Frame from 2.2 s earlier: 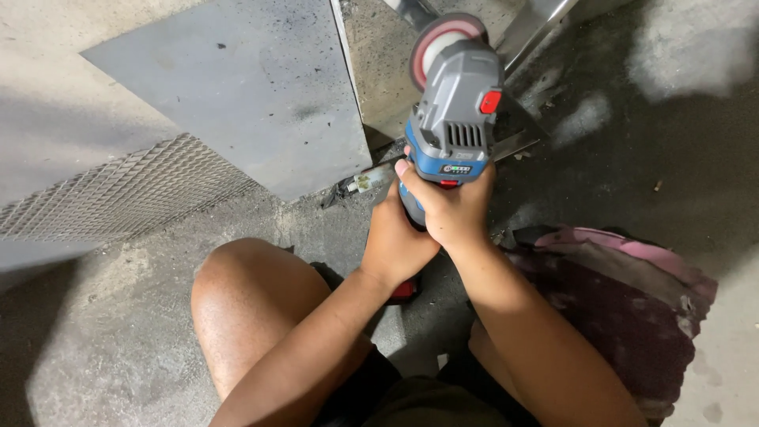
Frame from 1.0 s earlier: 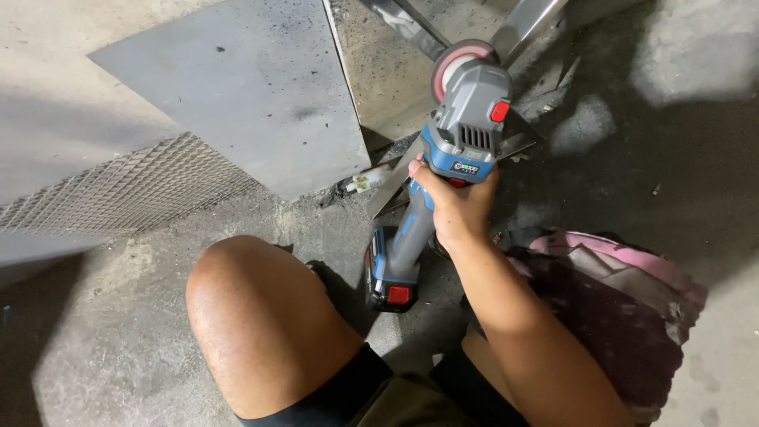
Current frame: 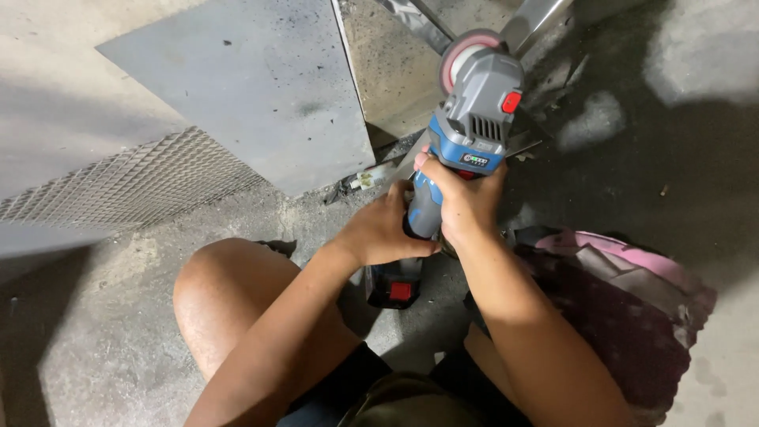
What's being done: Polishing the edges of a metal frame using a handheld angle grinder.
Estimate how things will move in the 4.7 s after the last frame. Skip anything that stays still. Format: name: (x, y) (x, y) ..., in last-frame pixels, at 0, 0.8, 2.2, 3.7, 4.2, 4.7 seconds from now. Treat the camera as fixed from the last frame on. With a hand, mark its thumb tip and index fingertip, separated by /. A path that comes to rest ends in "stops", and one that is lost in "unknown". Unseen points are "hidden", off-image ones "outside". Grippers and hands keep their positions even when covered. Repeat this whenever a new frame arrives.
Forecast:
blue and grey cordless angle grinder: (466, 136) (456, 133) (437, 127) (442, 132) (449, 146) (436, 129)
left hand: (436, 252)/(407, 194) (444, 219)/(423, 187) (436, 210)/(416, 191) (435, 213)/(412, 191) (440, 223)/(416, 195) (438, 208)/(417, 190)
right hand: (411, 151)/(447, 138) (400, 149)/(425, 131) (383, 150)/(405, 127) (382, 150)/(407, 131) (393, 159)/(415, 144) (381, 150)/(401, 129)

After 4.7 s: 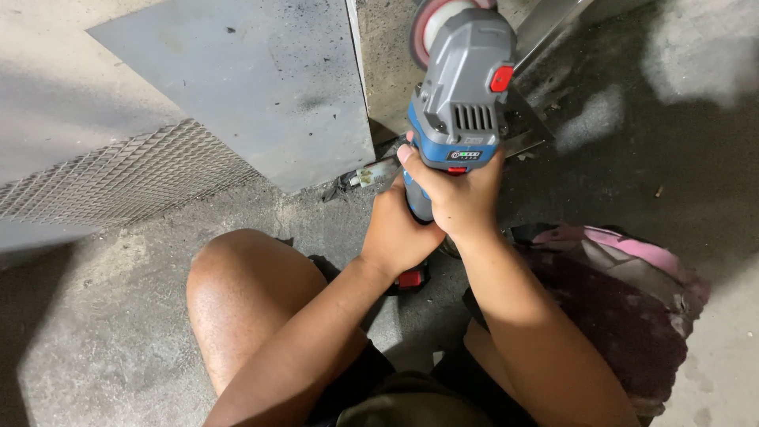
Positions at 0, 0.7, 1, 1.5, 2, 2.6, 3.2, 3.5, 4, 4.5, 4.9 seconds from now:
blue and grey cordless angle grinder: (453, 129) (474, 147) (471, 147) (486, 144) (481, 142) (480, 139) (483, 144) (491, 152) stops
left hand: (451, 210)/(428, 191) (454, 225)/(428, 190) (452, 225)/(427, 191) (443, 224)/(421, 188) (443, 224)/(425, 187) (446, 224)/(427, 185) (445, 222)/(420, 187) (442, 228)/(418, 187) (447, 222)/(422, 183) stops
right hand: (397, 150)/(419, 128) (420, 154)/(444, 141) (420, 153)/(439, 142) (448, 140)/(470, 139) (435, 142)/(465, 132) (435, 141)/(457, 133) (442, 142)/(470, 133) (461, 143)/(473, 148) (455, 138)/(478, 137) (453, 142)/(477, 137) (455, 143)/(476, 146)

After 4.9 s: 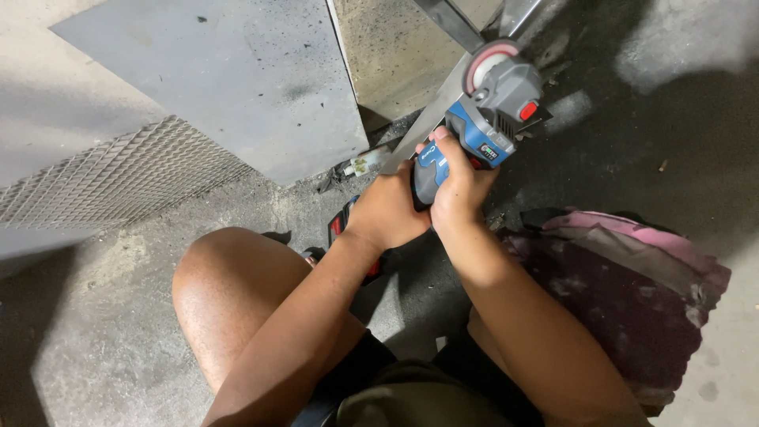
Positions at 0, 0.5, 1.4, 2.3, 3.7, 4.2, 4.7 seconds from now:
right hand: (441, 121)/(464, 123) (435, 123)/(464, 122) (444, 116)/(461, 120) (446, 113)/(467, 116) (448, 125)/(461, 128) (444, 124)/(464, 125) (425, 135)/(456, 126)

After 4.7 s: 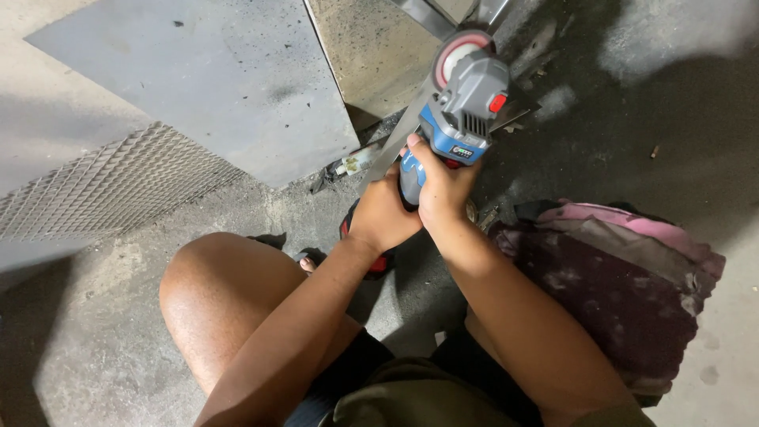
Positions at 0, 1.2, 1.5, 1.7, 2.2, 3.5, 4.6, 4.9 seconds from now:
blue and grey cordless angle grinder: (454, 128) (452, 127) (462, 128) (458, 122) (467, 124) (472, 124) (468, 121) (477, 119)
right hand: (411, 135)/(442, 126) (408, 135)/(443, 122) (425, 131)/(447, 126) (406, 131)/(439, 119) (430, 124)/(449, 123) (439, 119)/(449, 122) (427, 118)/(444, 119) (444, 113)/(453, 117)

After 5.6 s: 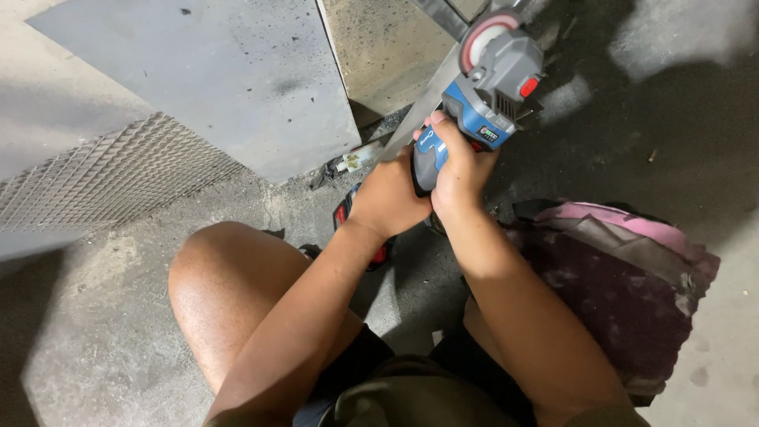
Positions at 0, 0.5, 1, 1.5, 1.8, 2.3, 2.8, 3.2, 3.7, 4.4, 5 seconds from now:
blue and grey cordless angle grinder: (479, 110) (467, 114) (466, 115) (451, 114) (458, 124) (449, 119) (460, 122) (461, 125) (449, 119) stops
left hand: (439, 192)/(414, 158) (440, 196)/(412, 162) (444, 202)/(411, 164) (443, 197)/(412, 165) (443, 203)/(408, 169) (445, 199)/(410, 167) (445, 206)/(412, 175) (447, 205)/(411, 171) (442, 199)/(407, 168) stops
right hand: (438, 104)/(455, 106) (420, 118)/(450, 110) (421, 124)/(451, 112) (398, 127)/(423, 110) (413, 133)/(443, 119) (401, 130)/(429, 113) (416, 130)/(445, 121) (415, 136)/(445, 122) (400, 131)/(426, 115) (388, 132)/(426, 106) (404, 130)/(433, 114)

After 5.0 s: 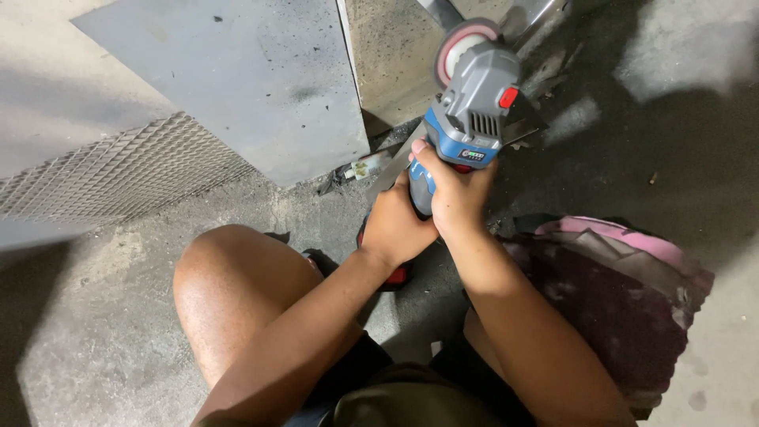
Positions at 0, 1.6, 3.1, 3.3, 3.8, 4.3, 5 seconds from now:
blue and grey cordless angle grinder: (463, 132) (484, 116) (469, 121) (470, 126) (464, 121) (461, 113) (440, 105)
right hand: (415, 141)/(443, 127) (441, 125)/(468, 121) (413, 131)/(440, 122) (415, 133)/(451, 122) (410, 130)/(435, 123) (399, 123)/(429, 114) (375, 128)/(403, 115)

